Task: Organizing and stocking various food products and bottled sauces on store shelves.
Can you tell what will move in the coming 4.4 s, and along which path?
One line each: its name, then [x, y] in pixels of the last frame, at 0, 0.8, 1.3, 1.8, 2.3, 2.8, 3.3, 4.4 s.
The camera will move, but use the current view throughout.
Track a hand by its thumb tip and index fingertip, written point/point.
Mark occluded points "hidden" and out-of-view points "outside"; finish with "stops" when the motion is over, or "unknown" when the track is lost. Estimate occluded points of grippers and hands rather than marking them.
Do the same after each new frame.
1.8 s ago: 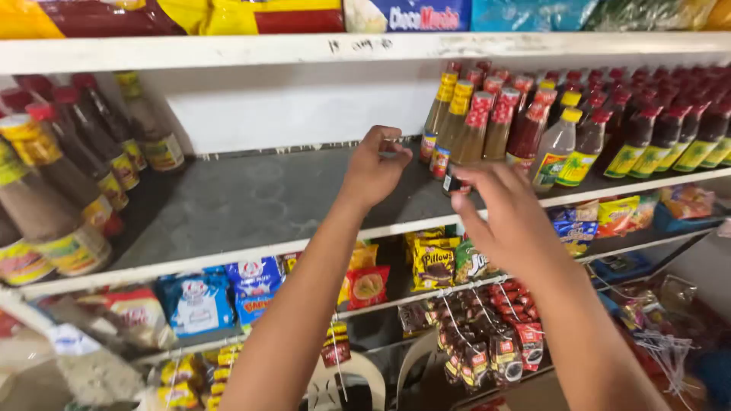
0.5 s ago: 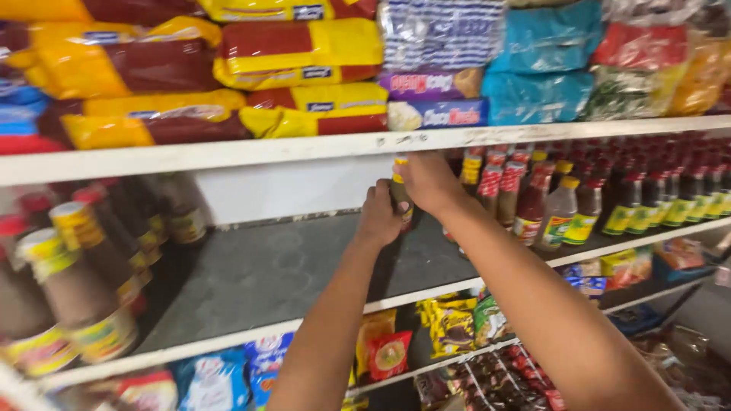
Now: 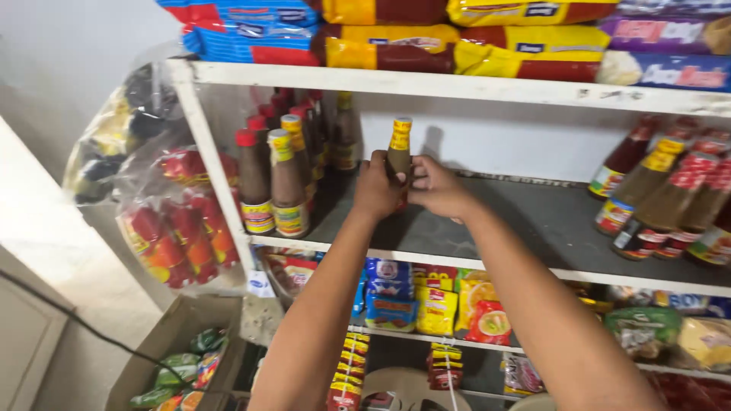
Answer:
brown sauce bottle with yellow neck seal: [397, 163] [336, 141] [331, 140] [323, 144] [321, 143] stops
brown sauce bottle with yellow neck seal: [637, 188] [637, 188] [637, 188] [637, 188] [637, 188] [637, 188] [610, 193] [519, 184]
left hand: [402, 176]/[385, 154] [348, 175]/[334, 167] [346, 180]/[329, 164] [345, 183]/[329, 172] [348, 183]/[325, 171] [382, 177]/[347, 154] [583, 192]/[581, 172] [516, 194]/[516, 169]
right hand: [402, 196]/[404, 166] [357, 181]/[354, 166] [352, 173]/[350, 158] [346, 175]/[345, 150] [348, 159]/[346, 150] [383, 176]/[384, 161] [630, 159]/[663, 132] [525, 203]/[533, 180]

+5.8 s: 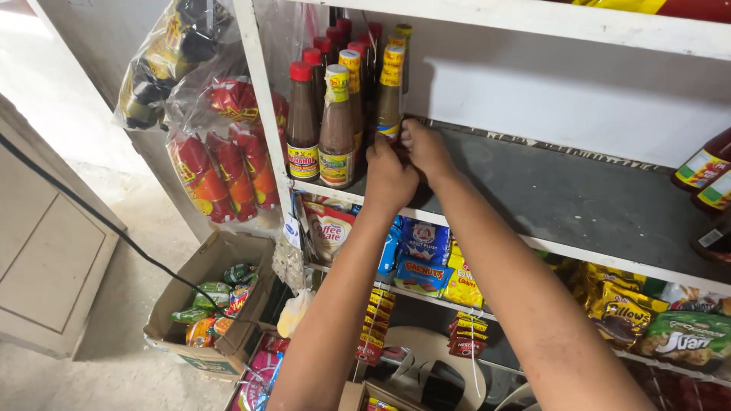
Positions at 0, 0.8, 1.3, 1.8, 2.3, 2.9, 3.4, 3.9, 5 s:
brown sauce bottle with yellow neck seal: [388, 108] [374, 82] [374, 82] [374, 82] [374, 82] [374, 82] [374, 82] [366, 65] [379, 78]
Mang Tomas sauce bottle with red-white neck: [717, 234] [717, 234] outside [714, 178] [469, 129] [366, 112] [359, 110] stops
left hand: [403, 161]/[381, 131] [481, 154]/[466, 111] outside [685, 209]/[687, 175] [450, 170]/[446, 133] [363, 183]/[340, 143] [363, 183]/[339, 138] [363, 153]/[369, 114] [632, 201]/[623, 167]
right hand: [393, 145]/[398, 127] [481, 152]/[494, 125] outside [681, 225]/[715, 209] [450, 179]/[461, 149] [367, 156]/[378, 121] [388, 114]/[388, 91] [378, 89]/[361, 70] [701, 173]/outside

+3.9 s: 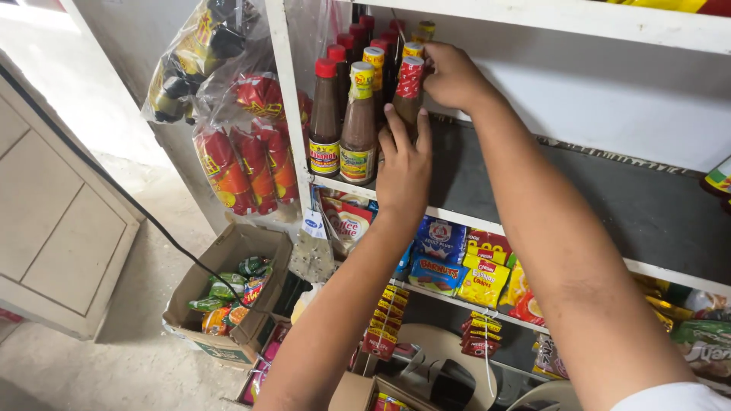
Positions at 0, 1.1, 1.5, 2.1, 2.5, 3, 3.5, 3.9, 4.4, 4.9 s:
Mang Tomas sauce bottle with red-white neck: [407, 105] [409, 60] stops
Mang Tomas sauce bottle with red-white neck: outside outside outside outside outside outside [479, 140] [405, 137] [406, 135] [419, 127]
left hand: [410, 149]/[419, 107] [723, 209]/[713, 170] outside outside outside outside [451, 174]/[446, 150] [397, 179]/[379, 157] [397, 179]/[383, 156] [431, 168]/[394, 146]
right hand: [424, 79]/[407, 57] outside outside outside outside outside [465, 191]/[476, 168] [410, 184]/[418, 160] [405, 184]/[414, 162] [419, 183]/[423, 161]

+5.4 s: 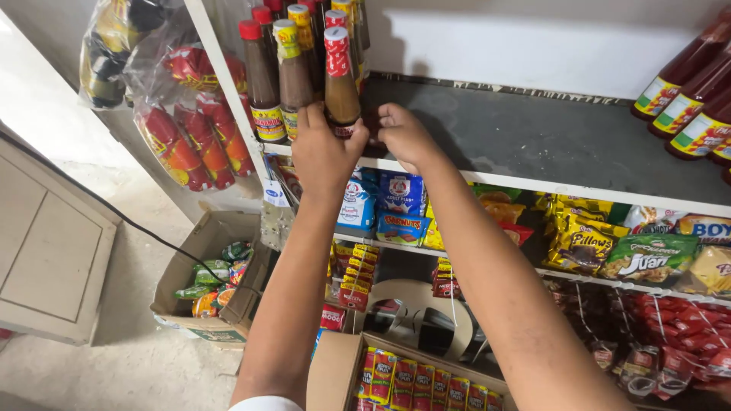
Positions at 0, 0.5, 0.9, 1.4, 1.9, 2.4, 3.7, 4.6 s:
Mang Tomas sauce bottle with red-white neck: [337, 22] [337, 22] [337, 22] [337, 22] [317, 24] [346, 57] [348, 88] [355, 94]
Mang Tomas sauce bottle with red-white neck: [342, 91] [335, 88] [330, 81] [332, 91] [319, 93] [321, 90] [318, 101] [329, 101]
left hand: [360, 121]/[324, 104] [353, 120]/[315, 100] [351, 119]/[313, 98] [351, 124]/[313, 100] [341, 127]/[303, 106] [341, 123]/[302, 104] [341, 135]/[290, 113] [345, 136]/[309, 118]
right hand: [372, 129]/[368, 117] [390, 86]/[390, 75] [363, 42]/[359, 35] [367, 58]/[371, 48] [313, 53]/[314, 36] [346, 45]/[342, 28] [352, 129]/[355, 103] [359, 130]/[366, 106]

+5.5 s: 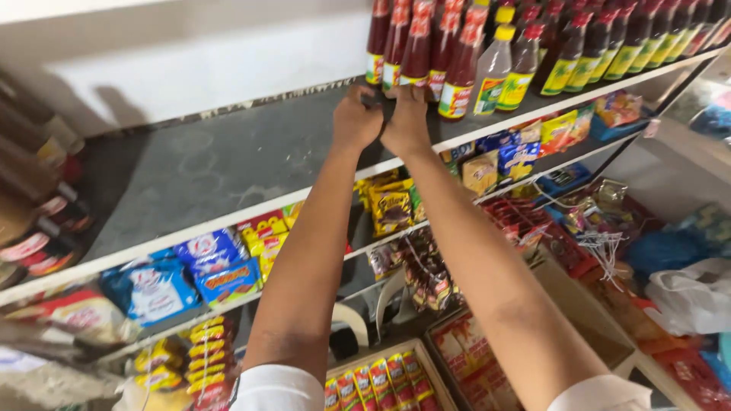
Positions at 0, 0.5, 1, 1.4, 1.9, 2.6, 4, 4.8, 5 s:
red banana ketchup bottle: [416, 55] [411, 59] [403, 65] [396, 67] [359, 73] [200, 126] [88, 118] [97, 118] [94, 110]
left hand: [377, 102]/[368, 91] [397, 90]/[390, 86] [403, 95]/[386, 86] [402, 98]/[380, 78] [366, 102]/[344, 83] [212, 158]/[182, 139] [139, 164]/[101, 142] [146, 166]/[103, 141] [146, 156]/[97, 132]
right hand: [374, 115]/[385, 95] [396, 98]/[425, 81] [397, 100]/[414, 88] [392, 105]/[413, 94] [376, 116]/[378, 90] [226, 172]/[217, 138] [120, 139]/[118, 129] [138, 137]/[134, 133] [139, 134]/[138, 129]

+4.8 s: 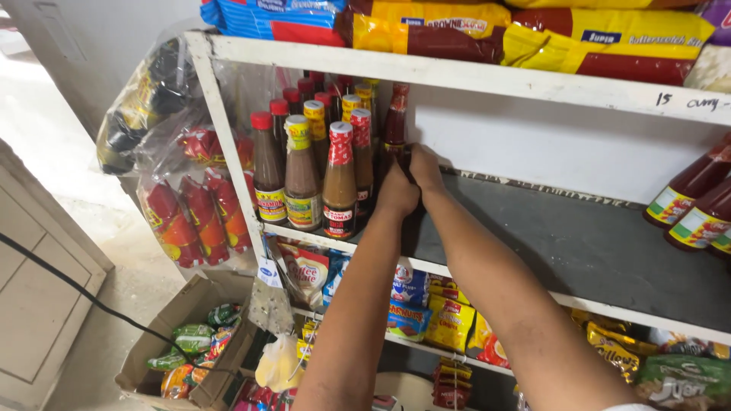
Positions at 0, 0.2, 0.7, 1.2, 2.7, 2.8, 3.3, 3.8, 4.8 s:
red banana ketchup bottle: [394, 126] [396, 119] [378, 134] [378, 134] [378, 134] [378, 134] hidden hidden [391, 91]
red banana ketchup bottle: [705, 217] [705, 217] [705, 217] [715, 203] [414, 152] [396, 150] [372, 140] [366, 141] [372, 130]
left hand: [417, 180]/[402, 148] [426, 174]/[406, 141] [555, 198]/[543, 177] [681, 226]/[670, 213] [409, 172]/[398, 157] [399, 177]/[380, 156] [394, 188]/[367, 166] [368, 172]/[356, 157] [380, 170]/[363, 161]
right hand: [411, 150]/[409, 146] [413, 149]/[412, 145] [552, 197]/[577, 170] [665, 229]/[718, 222] [424, 184]/[423, 157] [404, 178]/[406, 153] [392, 148]/[390, 135] [369, 147]/[368, 119] [390, 146]/[389, 124]

